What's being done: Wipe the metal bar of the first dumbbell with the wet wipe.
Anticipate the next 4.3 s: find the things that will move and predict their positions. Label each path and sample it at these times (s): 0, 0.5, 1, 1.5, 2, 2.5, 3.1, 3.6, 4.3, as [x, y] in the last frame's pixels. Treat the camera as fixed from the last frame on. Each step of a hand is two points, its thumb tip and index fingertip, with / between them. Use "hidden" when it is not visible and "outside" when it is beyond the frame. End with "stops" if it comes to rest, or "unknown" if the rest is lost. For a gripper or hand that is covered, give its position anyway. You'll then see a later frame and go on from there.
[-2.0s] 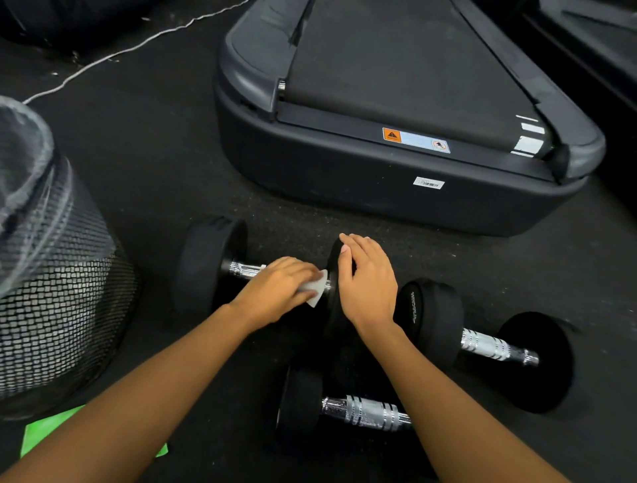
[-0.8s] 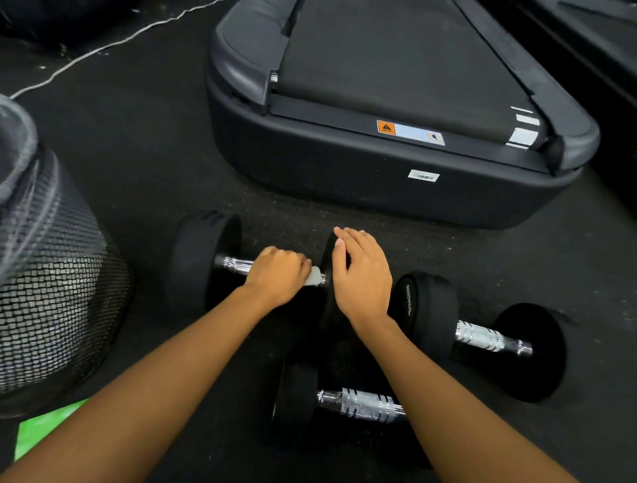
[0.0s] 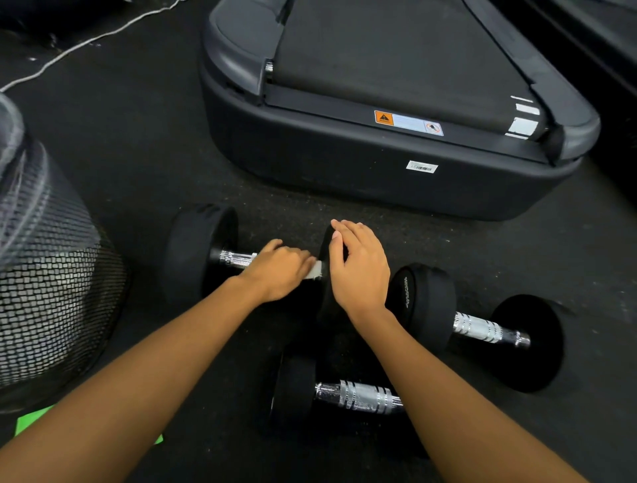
white wet wipe: [315, 270] [310, 268] [311, 276] [300, 275] [311, 276] [317, 265] [317, 267] [314, 273] [298, 278]
left hand: [312, 254]/[308, 262] [309, 251]/[302, 263] [316, 275]/[318, 256] [297, 283]/[301, 265] [312, 273]/[316, 252] [314, 248]/[304, 264] [312, 250]/[306, 266] [314, 264]/[316, 260] [292, 279]/[297, 269]

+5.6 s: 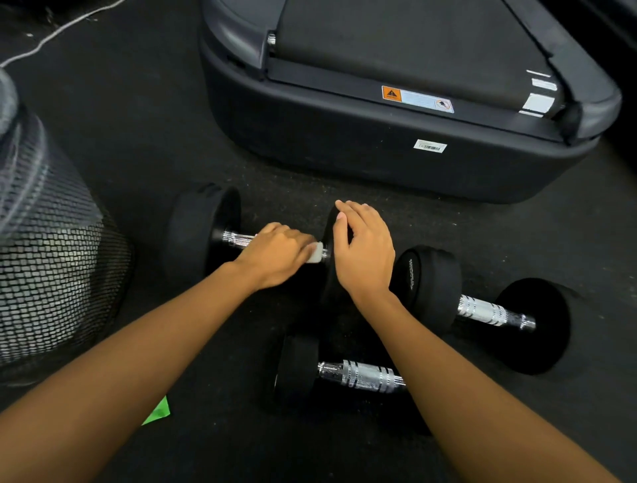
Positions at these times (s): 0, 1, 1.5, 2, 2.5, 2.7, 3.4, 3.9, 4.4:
white wet wipe: [316, 253] [300, 247] [299, 244] [301, 247] [311, 246] [318, 255] [311, 257] [296, 254] [312, 254]
left hand: [314, 242]/[315, 237] [303, 242]/[297, 235] [303, 234]/[294, 236] [297, 228]/[287, 242] [306, 233]/[296, 245] [316, 248]/[318, 240] [303, 267]/[306, 246] [294, 261]/[292, 240] [311, 245]/[314, 238]

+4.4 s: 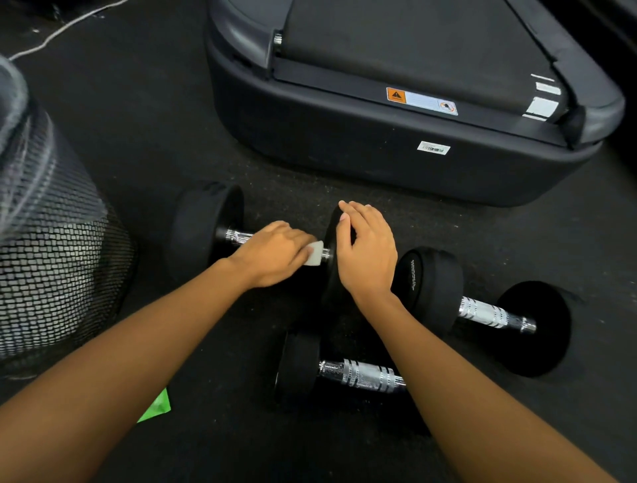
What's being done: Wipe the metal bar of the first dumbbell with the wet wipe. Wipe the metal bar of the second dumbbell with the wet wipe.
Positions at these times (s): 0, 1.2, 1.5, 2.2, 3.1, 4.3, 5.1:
white wet wipe: [315, 253] [318, 258] [304, 254] [308, 227] [491, 281] [452, 305] [443, 302]
left hand: [314, 244]/[316, 238] [321, 258]/[323, 234] [305, 261]/[313, 239] [315, 242]/[314, 207] [468, 252]/[477, 234] [463, 265]/[458, 247] [463, 264]/[459, 247]
right hand: [346, 216]/[343, 202] [346, 216]/[344, 202] [345, 217]/[344, 203] [334, 218]/[340, 206] [503, 284]/[498, 268] [452, 310]/[449, 285] [448, 296]/[437, 289]

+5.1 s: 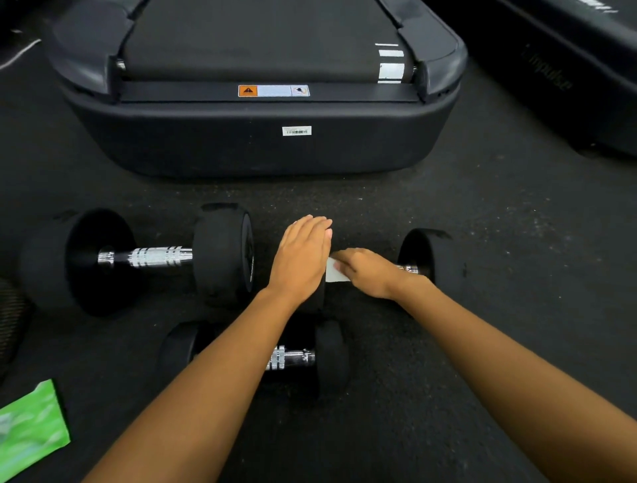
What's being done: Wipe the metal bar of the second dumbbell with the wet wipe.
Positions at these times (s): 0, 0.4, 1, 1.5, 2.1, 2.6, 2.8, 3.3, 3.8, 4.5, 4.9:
right hand: [336, 264]/[332, 260] [335, 258]/[339, 271] [341, 285]/[341, 268] [348, 251]/[352, 263] [340, 261]/[333, 257] [336, 266]/[333, 258] [343, 266]/[340, 257] [338, 269]/[339, 256] [349, 285]/[350, 267] [334, 262]/[330, 258] [336, 254]/[342, 266]

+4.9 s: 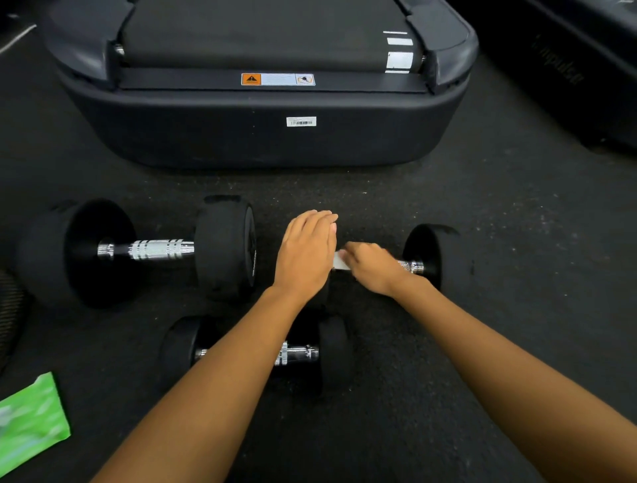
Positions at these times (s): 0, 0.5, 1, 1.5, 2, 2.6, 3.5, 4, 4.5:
right hand: [340, 249]/[345, 261] [337, 254]/[335, 258] [340, 276]/[339, 263] [353, 249]/[352, 254] [347, 249]/[349, 259] [335, 253]/[337, 264] [336, 258]/[335, 261] [341, 279]/[339, 264] [356, 253]/[355, 261]

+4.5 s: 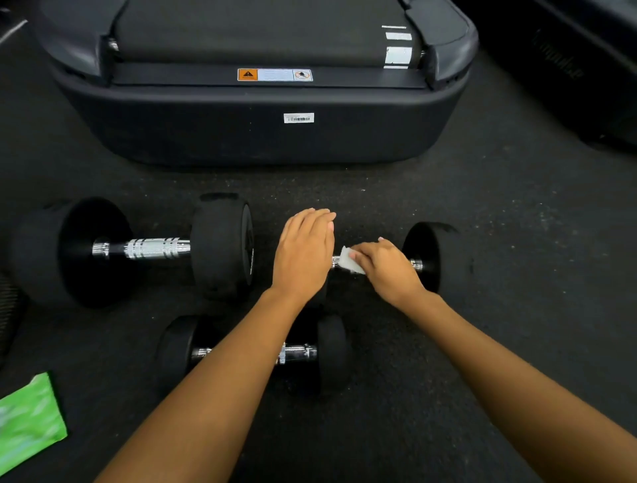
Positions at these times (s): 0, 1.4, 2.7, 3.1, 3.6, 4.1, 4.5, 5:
white wet wipe: [350, 260] [344, 263] [365, 268] [386, 268] [391, 265] [402, 263] [401, 259] [411, 262]
left hand: [328, 224]/[328, 217] [327, 227]/[326, 216] [336, 230]/[337, 205] [373, 271]/[387, 239] [382, 255]/[382, 248] [394, 250]/[387, 252] [393, 249]/[385, 255] [403, 254]/[395, 256]
right hand: [354, 251]/[353, 259] [348, 256]/[340, 249] [367, 263]/[364, 246] [422, 235]/[416, 216] [433, 233]/[429, 221] stops

